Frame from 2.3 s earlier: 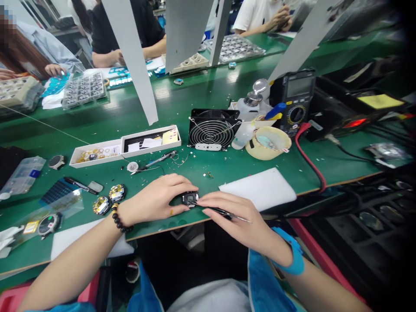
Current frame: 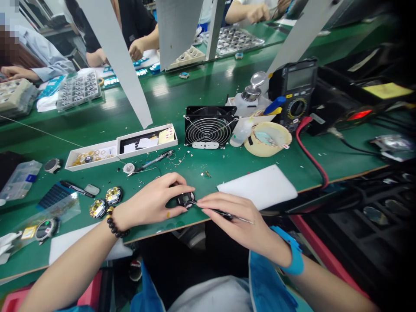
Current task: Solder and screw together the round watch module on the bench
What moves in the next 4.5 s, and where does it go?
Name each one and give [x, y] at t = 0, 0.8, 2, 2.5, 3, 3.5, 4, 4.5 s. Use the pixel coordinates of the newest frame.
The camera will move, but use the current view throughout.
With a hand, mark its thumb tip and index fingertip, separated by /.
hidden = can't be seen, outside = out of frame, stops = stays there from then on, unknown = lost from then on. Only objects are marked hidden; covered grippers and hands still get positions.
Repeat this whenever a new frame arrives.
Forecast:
black tweezers: [224, 214] [232, 211] [230, 214] [226, 212] [223, 211] [219, 210] [216, 211] [215, 207]

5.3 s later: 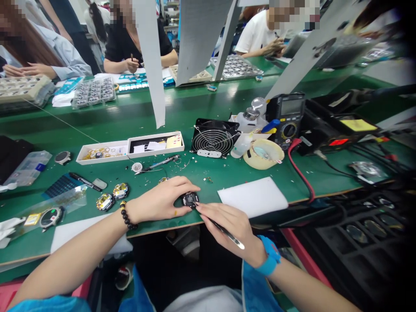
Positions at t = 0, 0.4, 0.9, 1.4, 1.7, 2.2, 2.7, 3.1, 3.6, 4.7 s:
black tweezers: [219, 228] [218, 231] [228, 218] [200, 204] [203, 204] [201, 206] [201, 195] [205, 193] [206, 195] [257, 183]
left hand: [191, 209]/[201, 193] [191, 209]/[201, 193] [191, 209]/[201, 189] [190, 209]/[199, 177] [191, 210]/[199, 176] [192, 213]/[199, 176] [190, 212]/[198, 178] [188, 209]/[197, 179] [188, 209]/[197, 182] [192, 204]/[200, 200]
right hand: [206, 217]/[197, 211] [205, 217]/[197, 212] [212, 210]/[204, 201] [199, 201]/[194, 203] [203, 198]/[196, 204] [201, 197]/[192, 200] [199, 192]/[192, 196] [195, 191]/[194, 192] [194, 194]/[194, 194] [249, 183]/[238, 173]

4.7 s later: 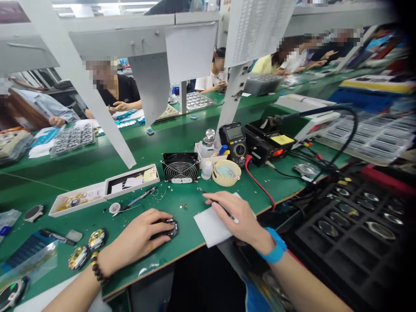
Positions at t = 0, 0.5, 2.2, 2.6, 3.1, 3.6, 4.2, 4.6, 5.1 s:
teal electric screwdriver: hidden hidden [272, 177] [162, 168] [169, 172] [166, 175] [169, 171] [169, 168] [160, 175]
left hand: [168, 238]/[176, 231] [169, 239]/[175, 228] [169, 238]/[172, 224] [165, 237]/[170, 223] [165, 234]/[171, 223] [166, 234]/[171, 223] [165, 234]/[167, 223] [168, 234]/[163, 212] [167, 236]/[164, 211]
right hand: [212, 205]/[202, 198] [258, 211]/[250, 210] [284, 170]/[229, 156] [167, 151]/[146, 154] [180, 164]/[154, 165] [176, 168]/[152, 168] [181, 165]/[154, 175] [181, 162]/[152, 172] [171, 171]/[145, 182]

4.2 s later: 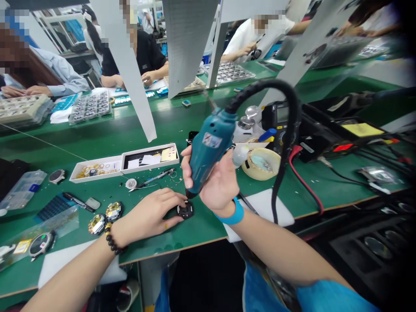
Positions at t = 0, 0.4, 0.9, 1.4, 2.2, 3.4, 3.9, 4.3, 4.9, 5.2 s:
teal electric screwdriver: [209, 152] [209, 148] [195, 156] [194, 157] [176, 166] [188, 159] [184, 166] [219, 140] [206, 149] [202, 152]
left hand: [184, 219]/[187, 209] [187, 220]/[183, 197] [185, 221]/[184, 195] [185, 221]/[183, 197] [183, 221]/[181, 200] [184, 222]/[181, 200] [183, 221]/[181, 201] [187, 210]/[185, 204] [184, 210]/[184, 213] [184, 210]/[183, 212]
right hand: [233, 146]/[184, 155] [230, 141]/[183, 150] [213, 153]/[172, 162] [212, 156]/[171, 164] [189, 167]/[158, 180] [207, 160]/[166, 172] [197, 172]/[167, 190] [255, 134]/[192, 155] [225, 146]/[180, 165] [215, 151]/[178, 168]

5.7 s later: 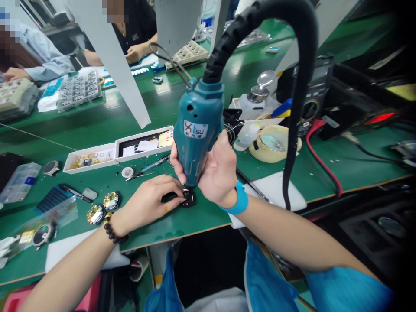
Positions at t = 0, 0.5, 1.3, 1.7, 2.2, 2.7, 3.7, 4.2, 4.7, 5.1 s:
round black watch module: [188, 198] [187, 199] [186, 198] [184, 199] [184, 199] [184, 199] [184, 199] [182, 202] [186, 206] [186, 205]
teal electric screwdriver: [197, 133] [225, 112] [230, 112] [251, 102] [237, 108] hidden hidden hidden hidden [265, 117]
left hand: [183, 199]/[183, 200] [184, 198]/[185, 198] [184, 192]/[183, 194] [167, 168]/[169, 167] [165, 167]/[169, 166] [156, 163]/[158, 162] [177, 194]/[175, 183] [191, 214]/[182, 192] [192, 213]/[184, 193] [191, 211]/[186, 191]
right hand: [219, 126]/[174, 157] [262, 100]/[185, 141] [281, 94]/[196, 123] [302, 85]/[211, 113] [299, 83]/[207, 116] unknown

